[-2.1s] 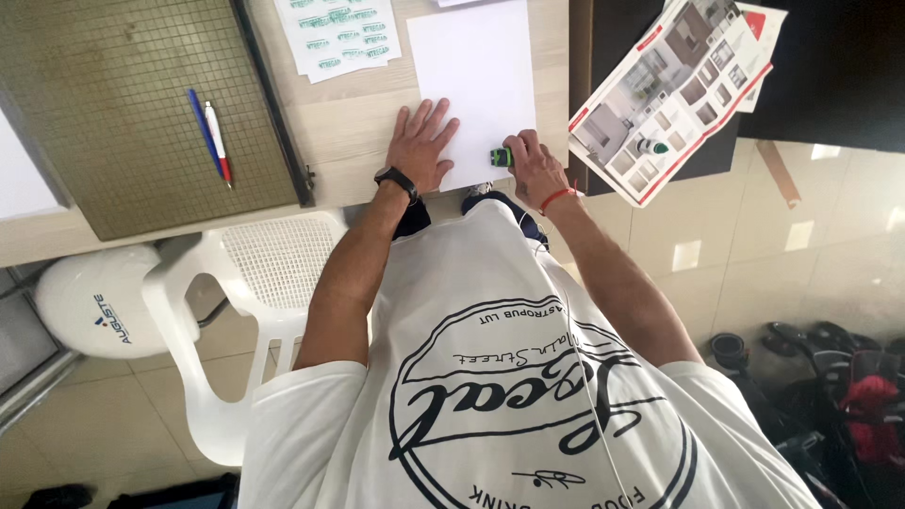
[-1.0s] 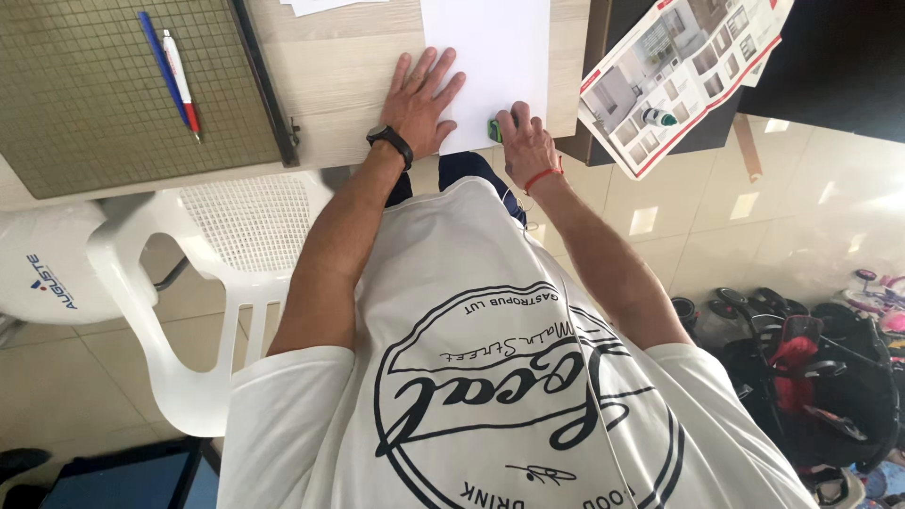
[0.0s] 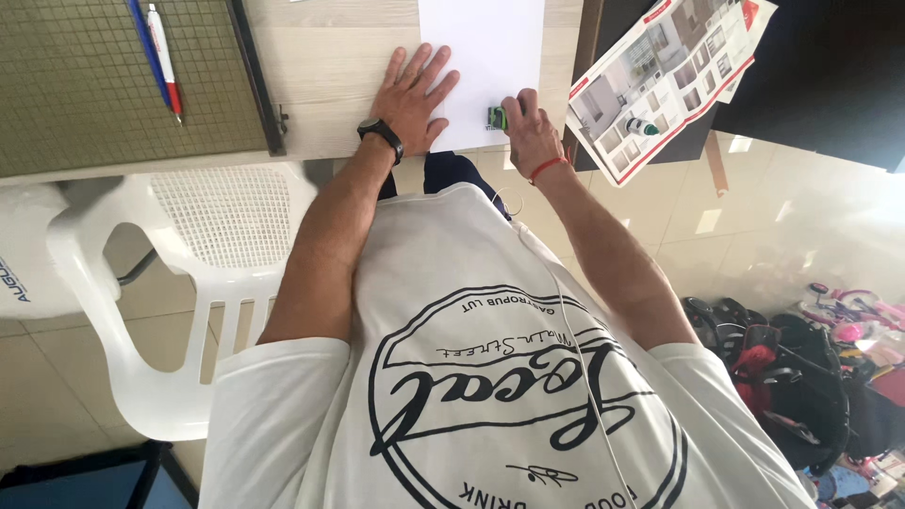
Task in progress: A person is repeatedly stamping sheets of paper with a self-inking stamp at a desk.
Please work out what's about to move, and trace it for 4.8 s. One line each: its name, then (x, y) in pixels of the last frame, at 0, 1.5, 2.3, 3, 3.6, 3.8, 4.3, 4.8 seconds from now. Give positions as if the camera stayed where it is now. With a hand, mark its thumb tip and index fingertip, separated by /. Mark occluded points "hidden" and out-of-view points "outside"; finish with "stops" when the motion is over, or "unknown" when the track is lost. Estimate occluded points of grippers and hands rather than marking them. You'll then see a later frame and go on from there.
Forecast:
left hand: (446, 122)/(458, 72) (478, 164)/(493, 105) (475, 139)/(475, 120) (481, 132)/(479, 114) (485, 117)/(490, 105) (482, 118)/(491, 104) (464, 131)/(478, 104) (469, 116)/(483, 89)
right hand: (513, 129)/(509, 113) (525, 171)/(564, 133) (517, 158)/(509, 128) (504, 165)/(492, 129) (500, 160)/(490, 128) (501, 159)/(490, 128) (506, 135)/(518, 59) (514, 131)/(523, 58)

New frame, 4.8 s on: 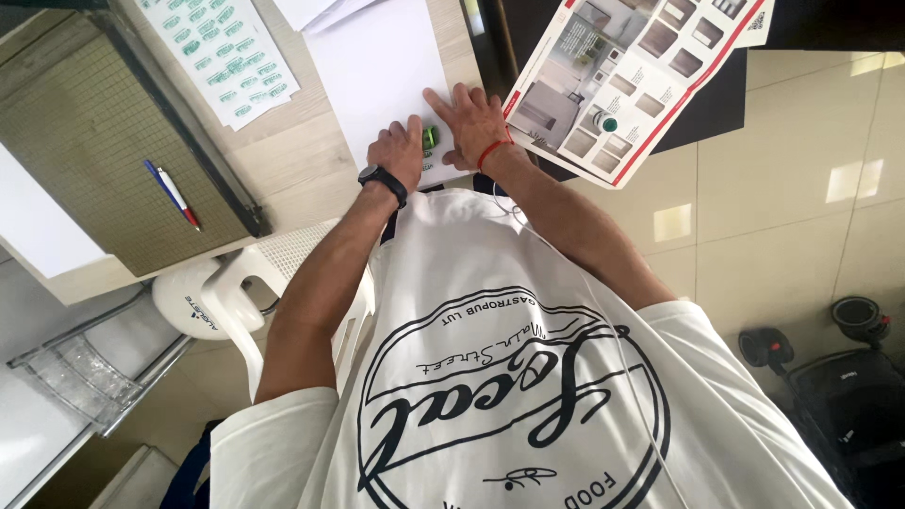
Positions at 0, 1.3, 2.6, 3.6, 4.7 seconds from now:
green self-inking stamp: (428, 139) (426, 118) (427, 113) (420, 99) (421, 93)
left hand: (409, 155)/(413, 128) (406, 144)/(409, 111) (407, 142)/(412, 105) (414, 118)/(401, 82) (415, 112)/(404, 76)
right hand: (448, 161)/(427, 92) (448, 158)/(427, 88) (450, 162)/(431, 80) (448, 169)/(436, 139) (459, 169)/(437, 142)

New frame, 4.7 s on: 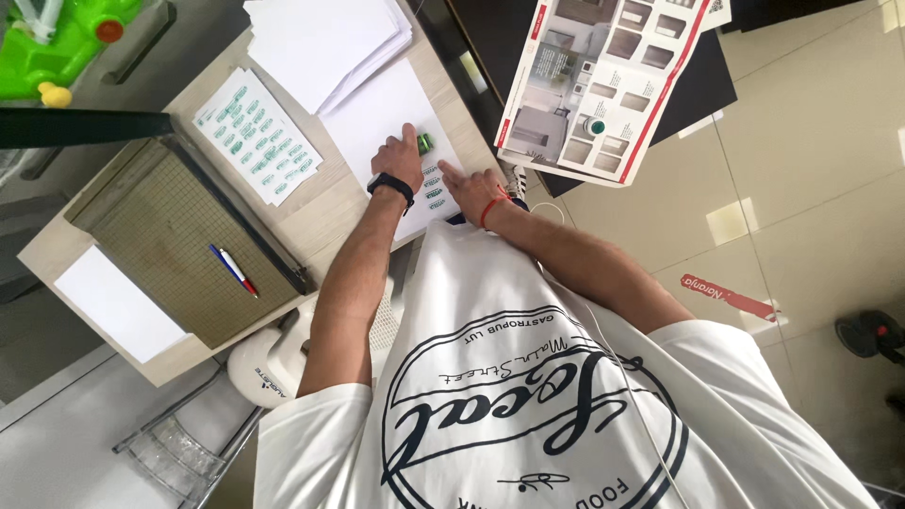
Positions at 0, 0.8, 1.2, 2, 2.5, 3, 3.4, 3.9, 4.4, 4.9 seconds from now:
green self-inking stamp: (423, 143) (413, 135) (397, 134) (394, 193) (383, 194) (384, 219) (389, 255) (347, 305) (337, 318) (324, 315)
left hand: (421, 160)/(406, 132) (413, 155)/(398, 130) (401, 151)/(381, 130) (403, 205)/(387, 184) (409, 224)/(361, 174) (430, 247)/(357, 197) (425, 292)/(368, 233) (360, 358)/(318, 289) (340, 374)/(294, 317) (367, 339)/(314, 299)
right hand: (469, 200)/(446, 181) (468, 203)/(443, 186) (464, 203)/(438, 182) (412, 211)/(405, 157) (394, 219)/(391, 174) (422, 240)/(406, 196) (415, 243)/(398, 204) (397, 334)/(365, 249) (392, 339)/(369, 262) (330, 322)/(311, 264)

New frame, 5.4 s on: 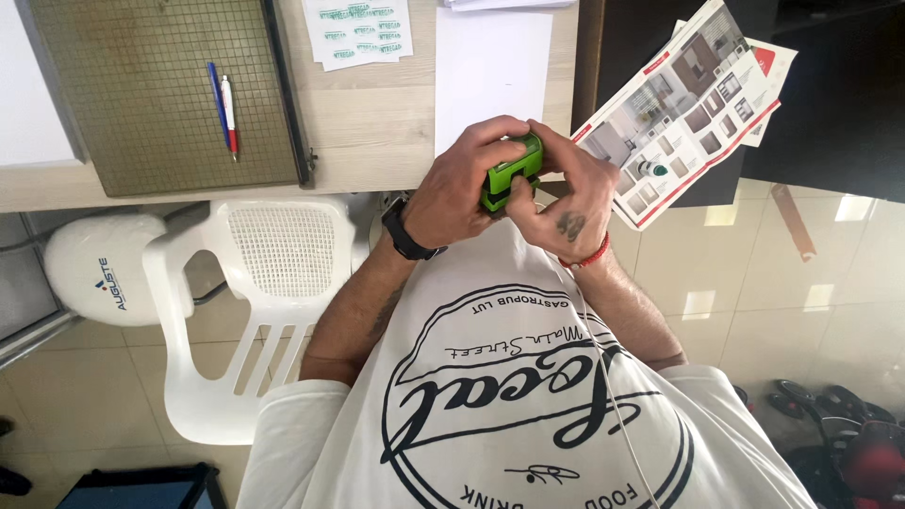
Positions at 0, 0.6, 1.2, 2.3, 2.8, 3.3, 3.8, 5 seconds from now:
green self-inking stamp: (512, 173) (515, 171) (506, 173) (451, 170) (492, 146) (491, 137) (486, 135) (497, 171)
white and red pen: (229, 116) (229, 116) (229, 116) (270, 88) (324, 100) (450, 157) (465, 149) (425, 175)
blue pen: (219, 103) (219, 103) (219, 103) (265, 66) (333, 92) (457, 147) (503, 130) (522, 178)
left hand: (532, 199)/(528, 145) (535, 206)/(530, 146) (528, 224)/(503, 103) (287, 109)/(259, 94) (333, 110)/(331, 106) (460, 147)/(459, 151) (472, 140)/(467, 143) (449, 180)/(464, 175)
right hand: (516, 181)/(527, 127) (526, 177)/(533, 126) (541, 167)/(535, 133) (465, 178)/(447, 137) (492, 144)/(506, 124) (491, 127)/(497, 113) (496, 111)/(485, 116) (479, 204)/(502, 139)

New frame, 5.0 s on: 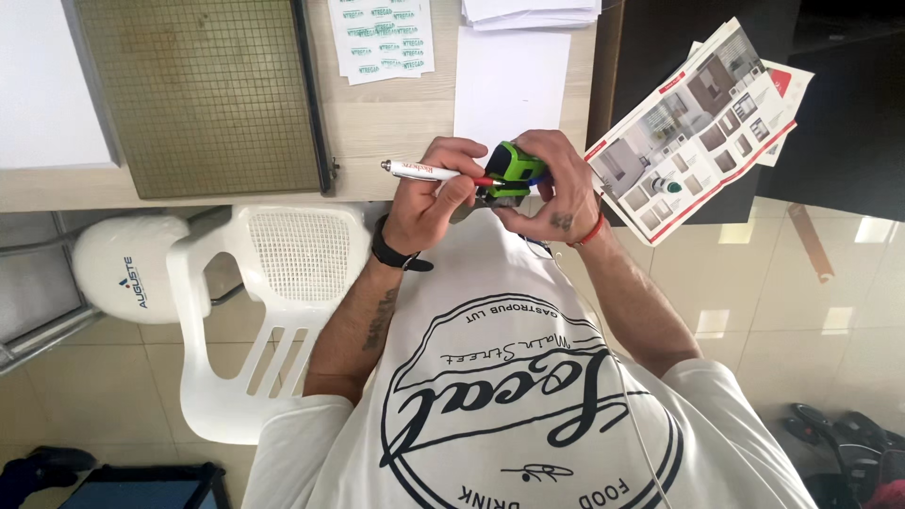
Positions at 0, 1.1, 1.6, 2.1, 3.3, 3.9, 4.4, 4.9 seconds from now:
green self-inking stamp: (511, 173) (523, 187) (516, 191) (519, 185) (531, 182) (524, 191) (525, 196) (523, 203)
white and red pen: (441, 174) (439, 191) (433, 161) (431, 172) (454, 179) (431, 190) (429, 200) (432, 201)
blue pen: (534, 180) (558, 210) (554, 212) (556, 201) (562, 204) (555, 214) (557, 218) (558, 224)
left hand: (464, 180)/(478, 175) (456, 192)/(480, 190) (453, 166)/(471, 162) (450, 179)/(456, 170) (463, 173)/(459, 173) (517, 217)/(467, 192) (506, 223)/(495, 137) (507, 223)/(509, 149)
right hand: (492, 205)/(517, 141) (499, 213)/(528, 155) (492, 217)/(515, 146) (495, 209)/(514, 140) (506, 209)/(530, 141) (504, 219)/(517, 151) (502, 224)/(516, 155) (501, 234)/(516, 164)

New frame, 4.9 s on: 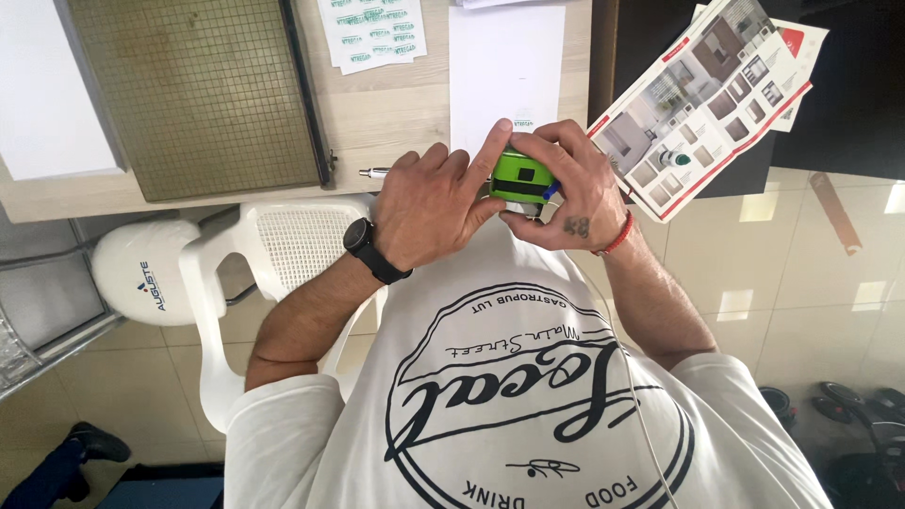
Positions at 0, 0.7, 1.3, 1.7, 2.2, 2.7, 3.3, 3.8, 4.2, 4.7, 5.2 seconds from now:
green self-inking stamp: (522, 178) (519, 181) (526, 184) (523, 192) (521, 193) (541, 185) (535, 202) (541, 189) (540, 184) (538, 184) (538, 175)
white and red pen: (421, 175) (419, 177) (390, 175) (391, 174) (397, 184) (443, 170) (432, 179) (447, 140) (431, 112) (462, 144) (436, 134)
blue pen: (552, 189) (547, 194) (548, 208) (545, 211) (542, 215) (571, 205) (567, 215) (573, 202) (569, 199) (568, 198) (570, 189)
left hand: (508, 202)/(505, 125) (507, 202)/(507, 123) (512, 209)/(522, 137) (513, 253)/(517, 146) (508, 217)/(517, 139) (473, 187)/(479, 180) (461, 154)/(476, 134) (452, 164)/(426, 104) (463, 152)/(475, 150) (482, 169)/(461, 106) (462, 135)/(470, 144)
right hand: (502, 213)/(512, 138) (499, 210)/(507, 140) (505, 223)/(533, 129) (508, 235)/(533, 127) (509, 230)/(531, 131) (520, 220)/(557, 134) (520, 248)/(517, 157) (530, 226)/(534, 148) (520, 227)/(530, 142) (515, 224)/(528, 140) (514, 207)/(534, 131)

